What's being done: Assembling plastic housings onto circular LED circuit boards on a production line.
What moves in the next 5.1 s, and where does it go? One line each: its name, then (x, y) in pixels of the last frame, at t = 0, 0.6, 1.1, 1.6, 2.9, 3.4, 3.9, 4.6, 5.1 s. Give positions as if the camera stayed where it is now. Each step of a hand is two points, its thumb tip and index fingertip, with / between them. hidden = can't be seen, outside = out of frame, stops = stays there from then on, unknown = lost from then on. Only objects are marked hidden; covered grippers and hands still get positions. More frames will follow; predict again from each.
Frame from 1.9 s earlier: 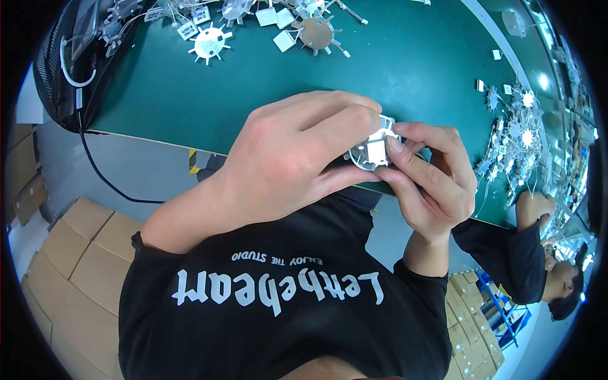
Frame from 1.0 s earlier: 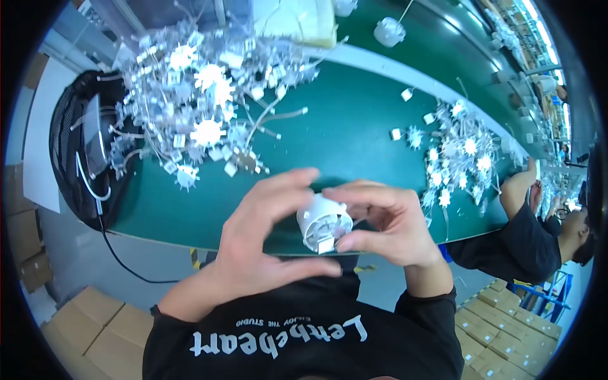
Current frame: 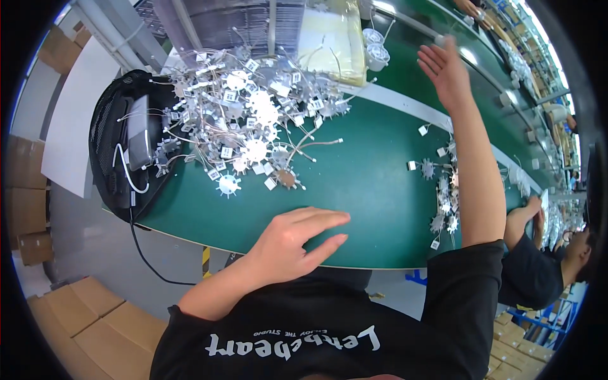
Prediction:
white round plastic housing: (377, 58) (355, 159) (329, 227) (329, 234) stops
star-shaped LED circuit board: hidden hidden hidden hidden (364, 179) (377, 177) (350, 238) (337, 229) (338, 228)
left hand: (338, 240)/(347, 218) (333, 235)/(329, 191) (327, 244)/(332, 202) (326, 250)/(337, 215) (304, 164)/(302, 121) (329, 190)/(340, 158) (344, 257)/(345, 214) (336, 253)/(325, 219) (336, 251)/(327, 223)
right hand: (434, 41)/(426, 40) (367, 168)/(362, 122) (353, 231)/(351, 220) (367, 203)/(362, 187) (382, 175)/(377, 167) (385, 184)/(383, 172) (360, 240)/(356, 228) (337, 251)/(339, 225) (342, 246)/(340, 221)

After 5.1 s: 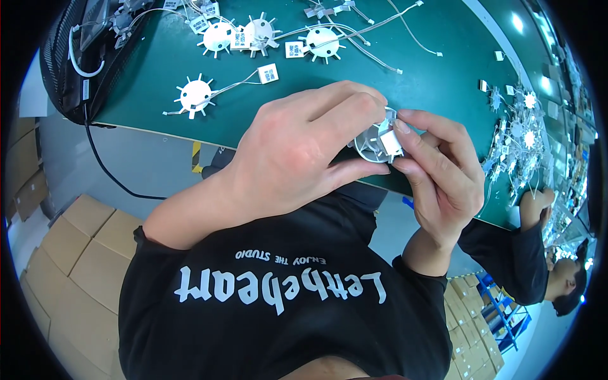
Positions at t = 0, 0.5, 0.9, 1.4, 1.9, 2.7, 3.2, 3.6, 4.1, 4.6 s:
white round plastic housing: (377, 138) (378, 135) (400, 150) outside hidden hidden hidden hidden hidden hidden
star-shaped LED circuit board: (388, 134) (377, 135) (395, 155) outside hidden hidden hidden hidden hidden hidden
white round plastic housing: hidden hidden hidden hidden hidden hidden (442, 112) (383, 153) (367, 146) (365, 149)
left hand: (373, 166)/(376, 122) (369, 161)/(377, 123) (380, 176)/(403, 134) (427, 126)/(421, 53) (402, 166)/(428, 134) (404, 163)/(429, 137) (403, 158)/(429, 105) (362, 162)/(403, 122) (358, 165)/(371, 140) (360, 165)/(387, 130)
right hand: (384, 161)/(396, 124) (388, 157)/(399, 131) (411, 150)/(420, 123) (500, 3)/outside (525, 26)/(532, 25) unknown

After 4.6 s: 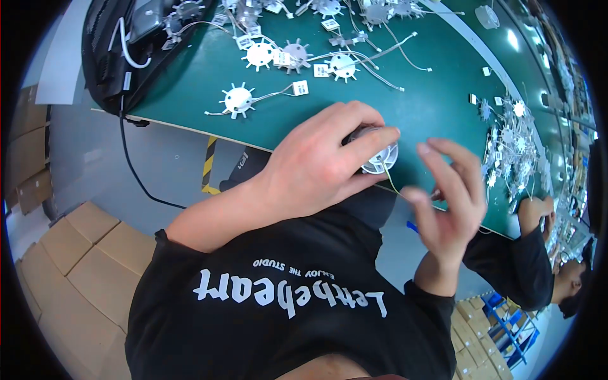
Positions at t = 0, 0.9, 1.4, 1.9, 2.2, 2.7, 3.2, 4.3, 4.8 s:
white round plastic housing: (377, 152) (379, 137) (380, 128) (383, 145) (383, 151) (382, 153) (383, 153) (380, 144) (378, 148)
star-shaped LED circuit board: (342, 66) (384, 141) (405, 174) (397, 153) (390, 149) (392, 150) (390, 150) (381, 144) (378, 148)
left hand: (372, 171)/(394, 136) (373, 132)/(407, 108) (385, 191)/(401, 152) (376, 166)/(404, 108) (372, 175)/(390, 126) (379, 172)/(391, 129) (378, 169)/(387, 135) (379, 165)/(381, 131) (378, 168)/(378, 134)
right hand: (403, 182)/(409, 165) (436, 146)/(435, 138) (396, 198)/(420, 172) (384, 178)/(413, 146) (379, 173)/(401, 142) (392, 177)/(401, 152) (379, 178)/(394, 152) (386, 170)/(396, 151) (402, 166)/(406, 152)

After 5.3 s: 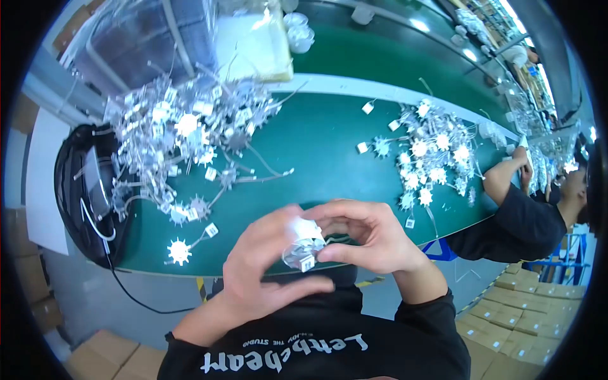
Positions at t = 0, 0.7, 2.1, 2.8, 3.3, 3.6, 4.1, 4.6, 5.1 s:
white round plastic housing: hidden hidden (307, 233) (301, 246) (294, 247) (272, 226) (272, 226) (272, 226) (281, 228)
star-shaped LED circuit board: hidden hidden hidden hidden (245, 132) (274, 113) (289, 258) (293, 254) (285, 227)
left hand: (323, 264)/(296, 222) (316, 239)/(319, 217) (301, 253)/(288, 214) (302, 265)/(299, 228) (301, 260)/(299, 224) (295, 245)/(286, 212) (258, 246)/(298, 229) (291, 269)/(291, 234) (290, 248)/(270, 206)
right hand: (321, 244)/(308, 215) (374, 9)/(368, 3) (321, 254)/(320, 246) (324, 221)/(327, 218) (269, 142)/(270, 126) (306, 127)/(300, 116) (322, 241)/(305, 237) (303, 283)/(299, 252) (302, 238)/(294, 216)

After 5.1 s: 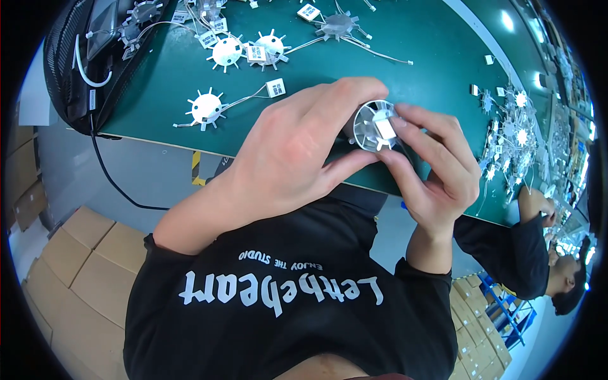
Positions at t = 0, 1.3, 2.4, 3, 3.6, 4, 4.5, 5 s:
white round plastic housing: (376, 125) (371, 133) (396, 97) (535, 24) hidden hidden hidden hidden
star-shaped LED circuit board: (382, 127) (377, 131) (395, 113) hidden hidden hidden hidden hidden
white round plastic housing: hidden hidden hidden hidden (455, 36) (354, 96) (364, 95) (364, 95)
white rectangular tray: hidden hidden (558, 101) (558, 101) (558, 101) (558, 101) (558, 101) (533, 68)
tangled bunch of LED circuit boards: hidden hidden (561, 101) (561, 101) (561, 101) (561, 101) (561, 101) (539, 72)
left hand: (365, 155)/(381, 91) (363, 156)/(371, 116) (390, 138)/(381, 79) (378, 161)/(393, 131) (394, 151)/(407, 77) (349, 130)/(372, 65) (550, 64)/(512, 44) (548, 47)/(529, 43)
right hand: (384, 150)/(399, 119) (376, 161)/(383, 134) (416, 119)/(408, 60) (518, 8)/(526, 10) (469, 59)/(461, 9) (430, 126)/(441, 71) (567, 123)/(561, 122) (549, 82)/(537, 89)

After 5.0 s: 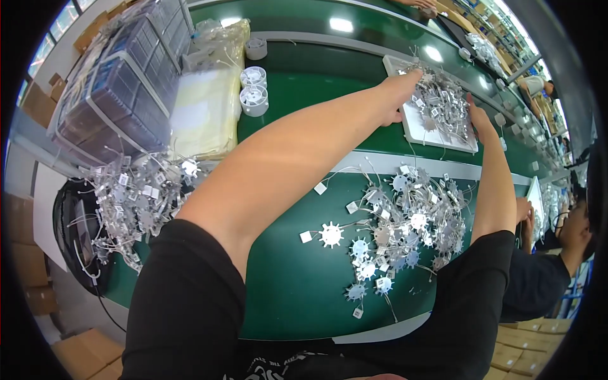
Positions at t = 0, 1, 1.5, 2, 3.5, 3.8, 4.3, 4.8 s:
white rectangular tray: (432, 106) (331, 183) (312, 174) (374, 181) (289, 134) (236, 146) (184, 138) (151, 154)
tangled bunch of LED circuit boards: (442, 103) (359, 146) (340, 157) (430, 227) (394, 200) (407, 201) (414, 211) (413, 206)
left hand: (421, 71)/(410, 86) (286, 77)/(290, 95) (269, 105)/(256, 94) (429, 96)/(432, 15) (186, 191)/(224, 2) (155, 176)/(118, 10) (125, 170)/(77, 58) unknown
right hand: (468, 93)/(465, 112) (440, 145)/(397, 147) (443, 187)/(448, 169) (439, 200)/(466, 180) (364, 134)/(385, 124) (395, 147)/(410, 149) (425, 148)/(434, 149) (447, 149)/(448, 159)

